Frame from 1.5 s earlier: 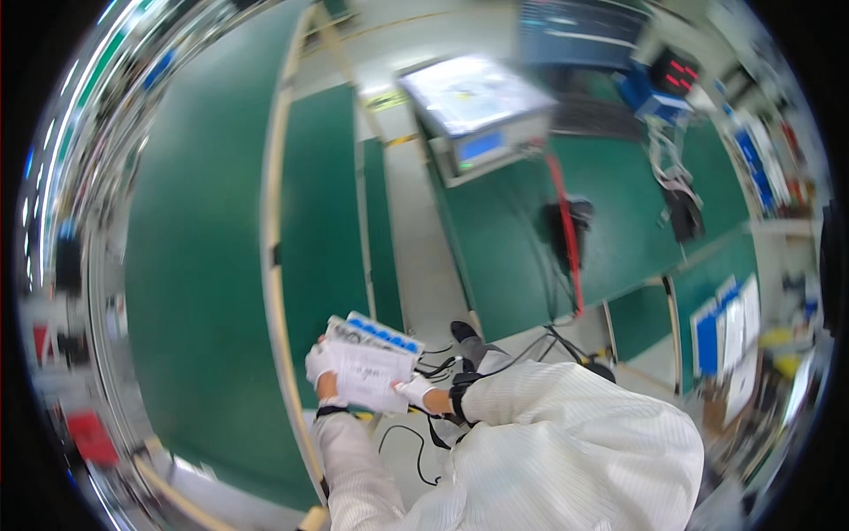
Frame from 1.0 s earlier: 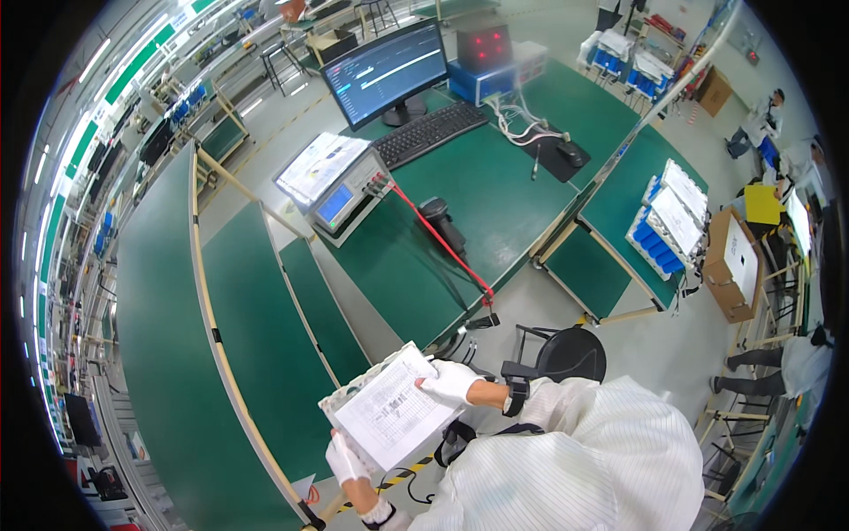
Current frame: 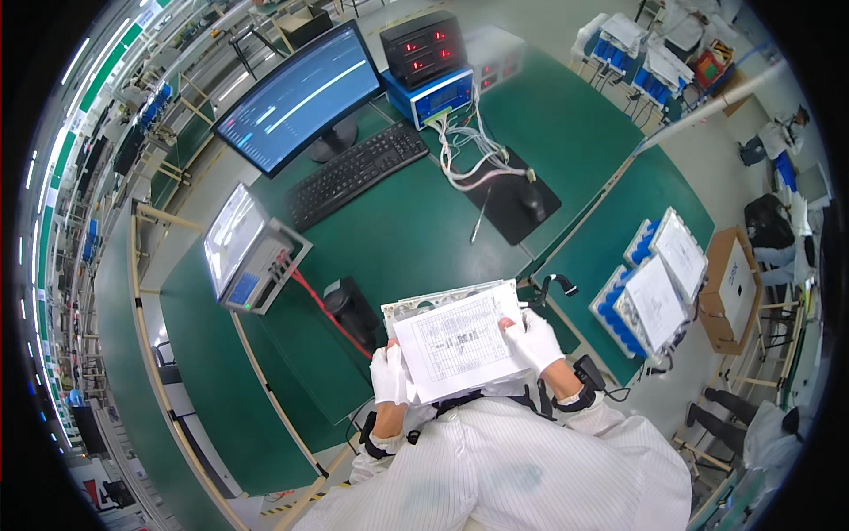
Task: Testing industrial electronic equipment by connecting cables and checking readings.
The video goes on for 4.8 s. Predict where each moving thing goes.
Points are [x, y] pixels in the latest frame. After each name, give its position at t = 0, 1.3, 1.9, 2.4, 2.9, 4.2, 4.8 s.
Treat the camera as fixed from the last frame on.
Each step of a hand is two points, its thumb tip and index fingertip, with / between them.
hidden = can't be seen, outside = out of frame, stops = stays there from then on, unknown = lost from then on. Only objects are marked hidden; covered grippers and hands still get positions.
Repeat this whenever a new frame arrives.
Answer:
blue battery pack with paper sheet on top: [456, 342] [426, 264] [428, 261] [425, 262] [431, 225] stops
white test cable with connector: [486, 139] [486, 139] [486, 139] [486, 139] [486, 139] [481, 118] [467, 114]
black battery pack cables: [533, 289] [533, 289] [533, 289] [533, 289] [479, 221] [496, 210] [492, 208]
left hand: [390, 344]/[398, 357] [379, 300]/[380, 302] [378, 293]/[376, 300] [375, 294]/[374, 298] [403, 219]/[399, 210] [462, 152]/[456, 158] [458, 141]/[454, 147]
right hand: [502, 320]/[512, 321] [706, 104]/[660, 74] unknown

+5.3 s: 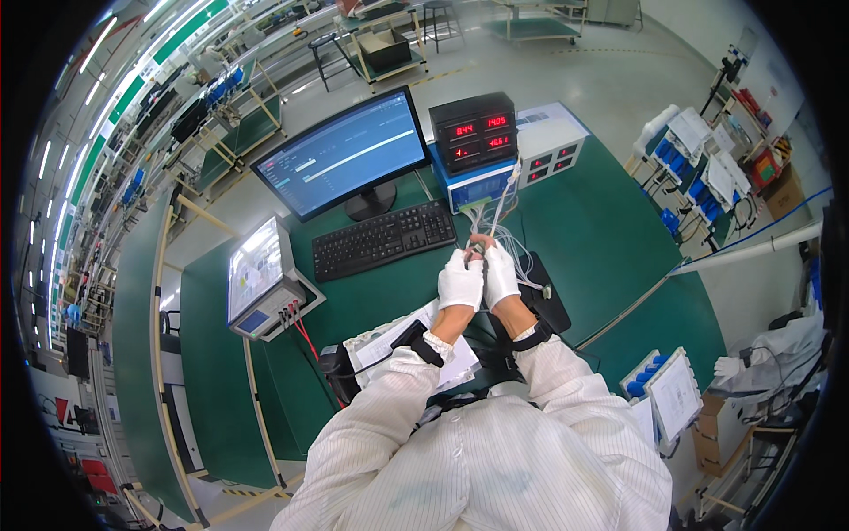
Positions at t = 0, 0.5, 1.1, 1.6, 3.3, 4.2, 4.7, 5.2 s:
white test cable with connector: [494, 226] [513, 229] stops
black battery pack cables: [486, 332] [485, 314] [492, 343] [498, 353] [500, 355] [499, 353] stops
left hand: [475, 255]/[470, 254] [513, 340]/[504, 330] [477, 294]/[483, 305] [494, 314]/[484, 319] [494, 319]/[484, 324] [493, 317]/[482, 322] [496, 317]/[486, 322] [496, 311]/[485, 316]
right hand: [489, 240]/[474, 236] [534, 286]/[543, 270] [540, 271]/[531, 273] [523, 279]/[503, 279] [522, 284]/[501, 284] [517, 284]/[497, 282] [513, 287]/[494, 286] [523, 285]/[502, 280]

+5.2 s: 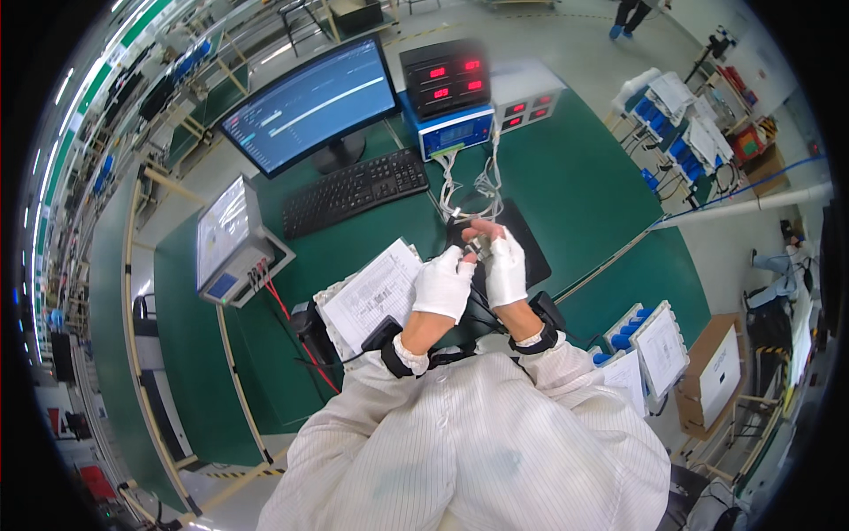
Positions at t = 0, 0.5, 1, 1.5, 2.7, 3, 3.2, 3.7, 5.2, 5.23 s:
black handheld barcode scanner: [309, 331] [309, 331] [309, 331] [309, 329] [296, 355] [308, 365] [304, 360] [309, 332] [297, 343] [297, 343]
gray ribbon cable with green connector: [464, 223] [446, 250] stops
black battery pack cables: [476, 295] [451, 296] stops
left hand: [469, 258]/[458, 265] [369, 327]/[368, 316] [285, 363]/[281, 357] [326, 345]/[301, 333] [310, 365]/[312, 358] [323, 374]/[326, 372] [323, 368]/[324, 366] [328, 342]/[311, 337] [360, 287]/[355, 284] [359, 286]/[354, 284]
right hand: [497, 228]/[474, 225] [519, 254]/[513, 250] [516, 251]/[517, 241] [510, 276]/[523, 252] [516, 270]/[523, 249] stops

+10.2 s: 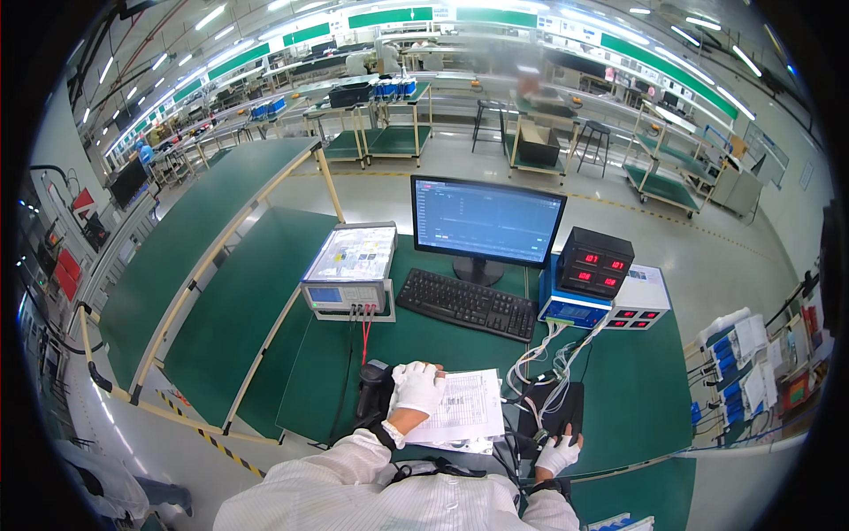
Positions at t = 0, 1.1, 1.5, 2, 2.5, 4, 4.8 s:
black handheld barcode scanner: [371, 385] [368, 383] [376, 379] [358, 383] [357, 396] [374, 377] [374, 379]
left hand: [442, 375]/[438, 372] [361, 404]/[345, 391] [376, 398]/[362, 388] [361, 405]/[359, 390] [358, 413]/[359, 403] [374, 396]/[362, 382] [413, 393]/[402, 375]

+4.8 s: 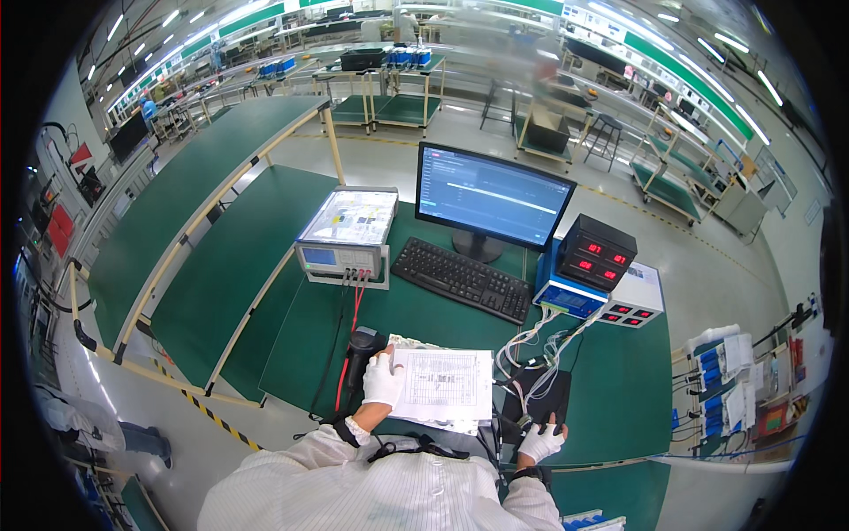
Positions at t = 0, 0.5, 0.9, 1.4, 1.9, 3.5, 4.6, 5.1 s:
black battery pack cables: [501, 414] [501, 414] [505, 409] [511, 414] [521, 411] [521, 411] hidden hidden
left hand: [399, 367]/[390, 346] [397, 372]/[387, 352] [393, 362]/[387, 342] [396, 370]/[388, 350] [395, 369]/[388, 350] [374, 354]/[382, 350] [389, 322]/[391, 314] [337, 502]/[334, 496]
right hand: [539, 428]/[555, 415] [552, 431]/[567, 427] [544, 370]/[533, 368] [568, 362]/[560, 357] [552, 397]/[544, 396] [487, 388]/[486, 393] [418, 430]/[406, 425] [420, 445]/[408, 446]

